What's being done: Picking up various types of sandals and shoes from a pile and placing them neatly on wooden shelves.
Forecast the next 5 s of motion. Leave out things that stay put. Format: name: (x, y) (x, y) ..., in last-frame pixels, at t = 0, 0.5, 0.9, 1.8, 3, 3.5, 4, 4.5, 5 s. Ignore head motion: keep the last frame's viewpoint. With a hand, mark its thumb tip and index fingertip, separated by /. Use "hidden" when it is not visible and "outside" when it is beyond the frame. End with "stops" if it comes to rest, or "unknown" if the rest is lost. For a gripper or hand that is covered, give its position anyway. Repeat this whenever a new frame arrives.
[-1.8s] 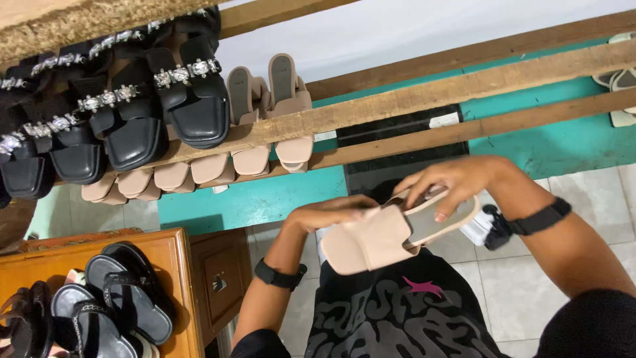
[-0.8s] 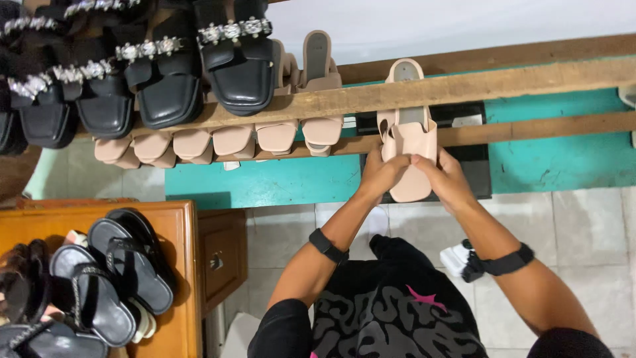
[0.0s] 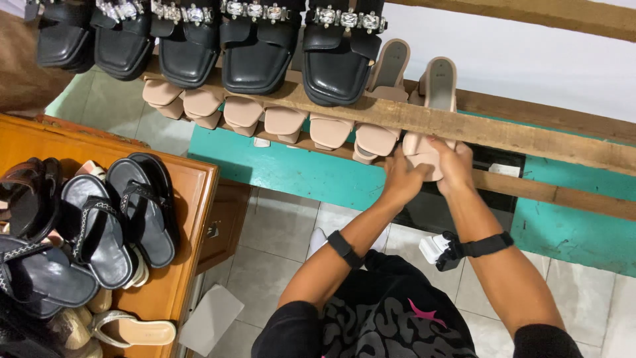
pair of beige block-heel mules: (431, 117) (416, 112) (413, 111) (419, 107) (431, 161) (431, 161) (431, 161) (431, 161) hidden
left hand: (430, 168)/(411, 147) (412, 164)/(399, 149) (405, 159)/(393, 144) (418, 164)/(396, 142) (316, 163)/(302, 138) (243, 176)/(228, 152) (235, 173)/(219, 149) (219, 237)/(199, 210) outside
right hand: (432, 139)/(435, 132) (421, 131)/(423, 124) (416, 128)/(418, 122) (422, 133)/(423, 129) (356, 170)/(362, 146) (271, 191)/(263, 163) (268, 188)/(247, 158) (257, 220)/(241, 193) (168, 345)/(152, 338)

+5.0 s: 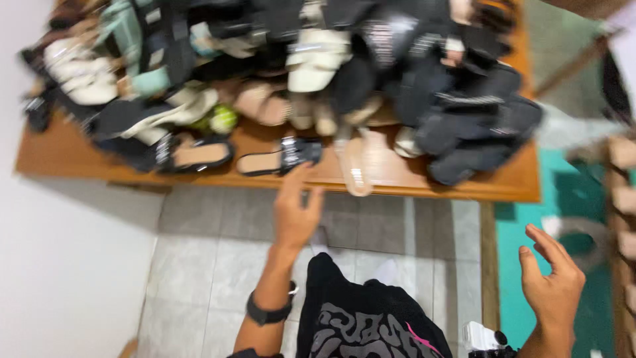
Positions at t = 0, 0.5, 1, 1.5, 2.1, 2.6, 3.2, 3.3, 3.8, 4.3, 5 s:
mint green strappy heeled sandal: (124, 35) (124, 35) (124, 35) (124, 35) (124, 35) (124, 35) (116, 14) (100, 11) outside (44, 5) (44, 5)
cream rhinestone slide sandal: (70, 60) (70, 60) (70, 60) (70, 60) (70, 60) (70, 60) (70, 60) (70, 60) (70, 60) (70, 60) (37, 48)
left hand: (320, 189)/(311, 169) (120, 233)/(113, 223) (43, 181)/(37, 174) outside outside (36, 38)/(39, 30) (84, 31)/(80, 27) (61, 20)/(59, 17) outside (39, 52)/(37, 53) (28, 53)/(41, 49)
right hand: (524, 248)/(532, 231) (320, 144)/(320, 131) (209, 97)/(206, 88) (105, 54)/(101, 38) (92, 79)/(97, 66) (174, 94)/(180, 83) (150, 74)/(152, 64) (128, 63)/(129, 53) (17, 30)/(28, 22) (38, 28)/(51, 26) (22, 58)/(45, 36)

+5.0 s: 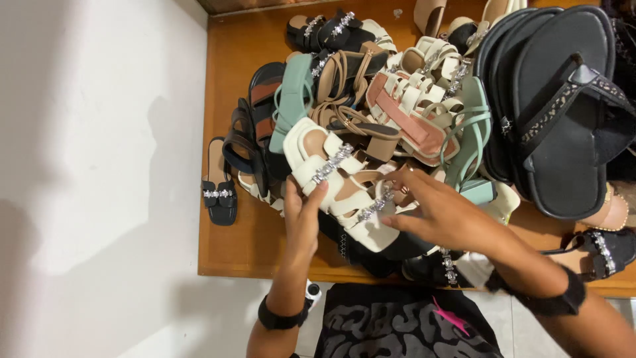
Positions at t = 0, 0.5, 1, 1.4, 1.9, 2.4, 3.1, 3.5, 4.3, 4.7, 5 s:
cream rhinestone slide sandal: (323, 171) (338, 196) (320, 199) (356, 200) (382, 192) (433, 214) (459, 208) (547, 260) outside outside outside
cream rhinestone slide sandal: (366, 212) (397, 230) (497, 202) (484, 217) (487, 236) (477, 237) (492, 241) (576, 287) outside outside outside
left hand: (321, 182)/(316, 167) (291, 191)/(326, 158) (248, 181)/(279, 149) (277, 180)/(311, 149) (325, 178)/(341, 158) (405, 193)/(398, 154) (428, 195)/(426, 172) (511, 243)/(509, 223) outside outside outside
right hand: (387, 219)/(390, 174) (426, 243)/(415, 193) (570, 227)/(559, 207) (561, 222)/(550, 210) (544, 238)/(524, 221) (533, 238)/(515, 225) (558, 250)/(537, 235) outside outside outside outside

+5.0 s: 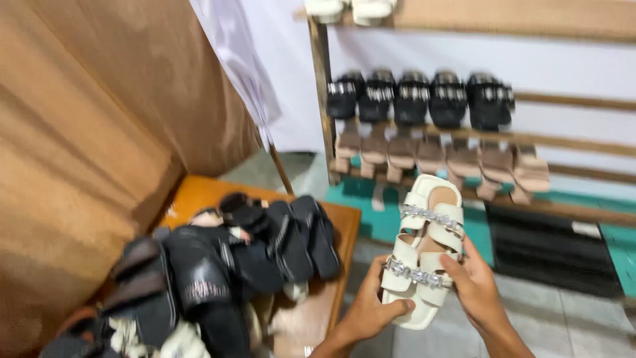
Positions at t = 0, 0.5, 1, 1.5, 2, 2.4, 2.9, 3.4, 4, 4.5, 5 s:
cream rhinestone slide sandal: (418, 276) (450, 81) outside outside outside hidden hidden hidden hidden hidden hidden
cream rhinestone slide sandal: (432, 217) (454, 19) outside outside outside hidden hidden hidden hidden hidden hidden
left hand: (411, 302)/(399, 256) (449, 106)/(427, 79) outside outside outside (387, 33)/(376, 28) (321, 339)/(314, 336) outside outside outside unknown
right hand: (440, 257)/(444, 227) (445, 148)/(457, 100) outside outside outside (433, 93)/(428, 87) (356, 193)/(347, 192) (294, 326)/(286, 328) outside outside (286, 356)/(282, 357)

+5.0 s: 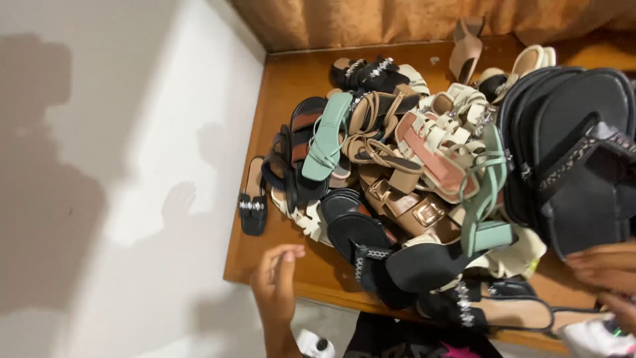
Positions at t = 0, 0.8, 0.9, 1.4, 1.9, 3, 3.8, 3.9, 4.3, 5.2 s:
black rhinestone slide sandal: (352, 73) (352, 73) (352, 73) (352, 73) (349, 68) (300, 24) (355, 127) (377, 139) (475, 230) (597, 303)
black rhinestone slide sandal: (383, 76) (383, 76) (383, 76) (383, 76) (377, 72) (364, 10) (521, 171) (581, 179) (634, 168) outside
left hand: (290, 254)/(297, 249) (281, 77)/(283, 75) (292, 61)/(292, 58) (327, 60)/(326, 57) (334, 76)/(333, 74) (268, 13)/outside (286, 68)/(344, 60) (303, 73)/(371, 69) (438, 155)/(498, 156) (472, 238)/(541, 206)
right hand: (596, 291)/(582, 281) outside (372, 21)/(371, 22) (381, 80)/(360, 77) (370, 78)/(359, 81) (360, 29)/(328, 26) (583, 188)/(534, 162) outside/(612, 169) outside outside

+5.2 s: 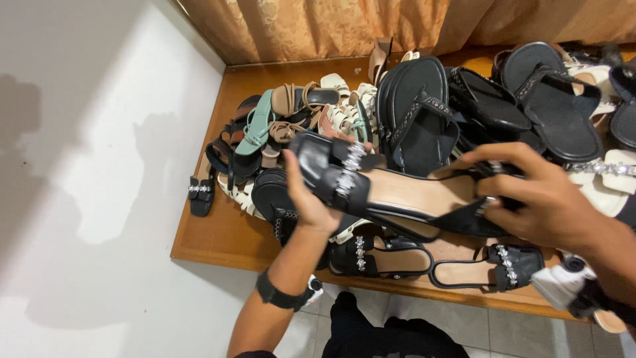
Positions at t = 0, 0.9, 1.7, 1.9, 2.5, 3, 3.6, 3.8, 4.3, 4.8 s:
black rhinestone slide sandal: (353, 186) (364, 209) outside outside hidden hidden hidden hidden hidden hidden
black rhinestone slide sandal: (452, 199) (426, 245) outside outside outside hidden hidden hidden hidden hidden
left hand: (280, 152)/(333, 132) (326, 181)/(367, 166) outside outside unknown
right hand: (488, 206)/(486, 195) (452, 265)/(465, 217) outside outside unknown

